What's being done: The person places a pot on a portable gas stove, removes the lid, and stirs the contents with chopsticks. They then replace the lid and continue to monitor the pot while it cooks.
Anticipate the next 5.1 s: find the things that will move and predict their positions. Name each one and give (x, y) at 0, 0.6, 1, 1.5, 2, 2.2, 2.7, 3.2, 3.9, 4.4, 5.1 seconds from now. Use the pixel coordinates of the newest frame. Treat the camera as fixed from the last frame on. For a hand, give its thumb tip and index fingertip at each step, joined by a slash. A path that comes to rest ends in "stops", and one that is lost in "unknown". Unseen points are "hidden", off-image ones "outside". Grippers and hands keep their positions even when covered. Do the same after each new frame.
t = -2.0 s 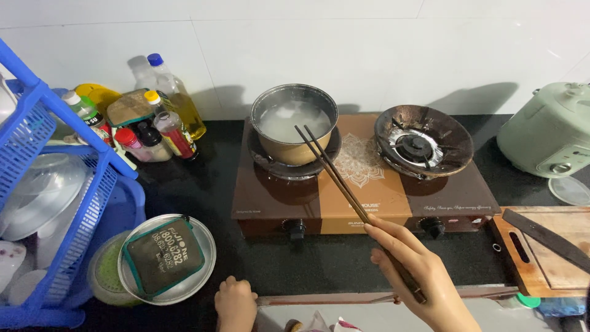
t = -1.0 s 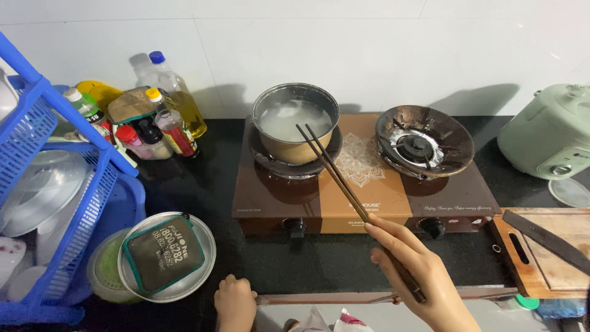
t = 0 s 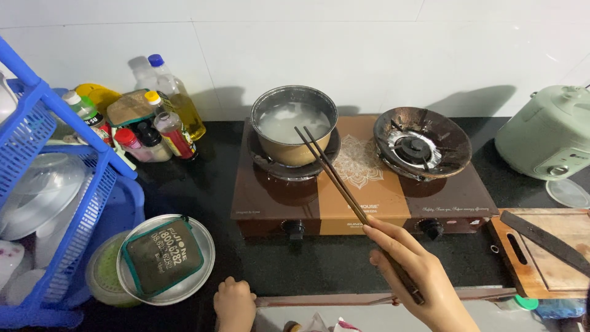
pair of long dark wooden chopsticks: (360, 214) (360, 215) (360, 215) (361, 214) (361, 214) (362, 214) (340, 117) (324, 100) (322, 116) (335, 116) (335, 120)
left hand: (251, 298)/(243, 299) (251, 297)/(243, 299) (251, 297)/(243, 298) (250, 296)/(242, 299) (252, 299)/(243, 299) (253, 300)/(243, 300) (250, 304)/(241, 306) stops
right hand: (377, 259)/(368, 230) (376, 260)/(368, 231) (377, 261)/(368, 230) (378, 260)/(368, 231) (377, 259)/(367, 231) (381, 250)/(375, 222) (352, 120)/(346, 111) (318, 88)/(323, 92) (320, 107)/(321, 109) (333, 97)/(333, 108) (332, 103)/(334, 114)

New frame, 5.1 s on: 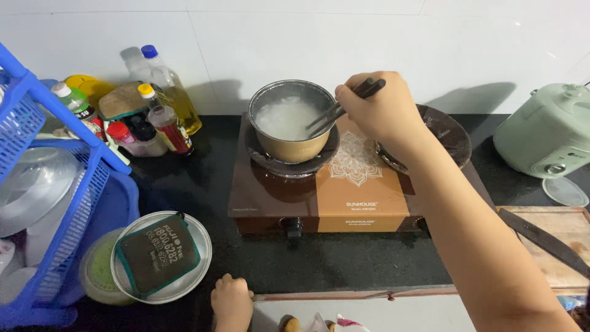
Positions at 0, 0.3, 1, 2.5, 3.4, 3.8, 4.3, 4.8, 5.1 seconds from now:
pair of long dark wooden chopsticks: (343, 107) (316, 115) (328, 105) (319, 94) (342, 96) (363, 139) (343, 181) (347, 203) (348, 207)
right hand: (340, 89)/(341, 101) (315, 107)/(316, 111) (327, 89)/(326, 99) (320, 74)/(320, 83) (342, 90)/(343, 96) (368, 145)/(363, 138) (349, 200)/(346, 185) (350, 235)/(349, 214) (355, 243)/(353, 218)

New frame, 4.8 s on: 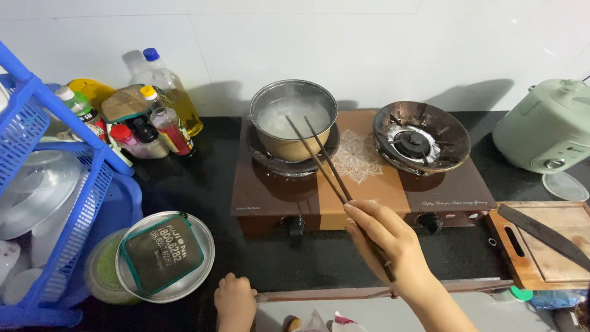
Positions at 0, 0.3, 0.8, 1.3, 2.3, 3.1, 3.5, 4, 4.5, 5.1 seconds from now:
pair of long dark wooden chopsticks: (346, 197) (347, 202) (351, 203) (352, 206) (350, 204) (354, 201) (350, 196) (341, 193) (340, 185) (333, 188)
left hand: (251, 293)/(242, 297) (252, 290)/(244, 292) (253, 290)/(244, 293) (253, 290)/(245, 293) (254, 291)/(245, 294) (255, 287)/(247, 291) (257, 290)/(246, 290) (247, 281)/(235, 282) (242, 270)/(232, 269) (238, 271)/(228, 271)
right hand: (349, 228)/(348, 208) (354, 236)/(352, 212) (365, 233)/(363, 209) (362, 240)/(360, 213) (361, 243)/(356, 220) (363, 237)/(359, 217) (364, 234)/(358, 213) (351, 227)/(346, 210) (345, 219)/(342, 203) (338, 220)/(334, 204)

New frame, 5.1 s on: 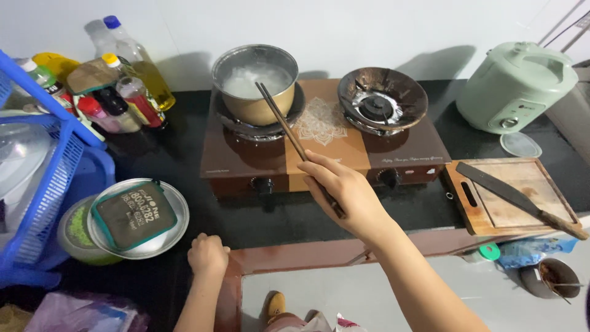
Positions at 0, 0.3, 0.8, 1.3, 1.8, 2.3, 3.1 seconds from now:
pair of long dark wooden chopsticks: (301, 150) (305, 155) (303, 154) (306, 154) (306, 154) (306, 156) (316, 155)
left hand: (226, 248)/(216, 249) (229, 248)/(219, 249) (232, 249)/(223, 253) (234, 249)/(225, 251) (234, 249)/(224, 252) (233, 250)/(223, 254) (237, 252)/(228, 256)
right hand: (306, 181)/(302, 166) (313, 185)/(308, 168) (312, 186)/(305, 167) (315, 185)/(308, 167) (316, 186)/(309, 167) (316, 186)/(309, 169) (325, 180)/(322, 155)

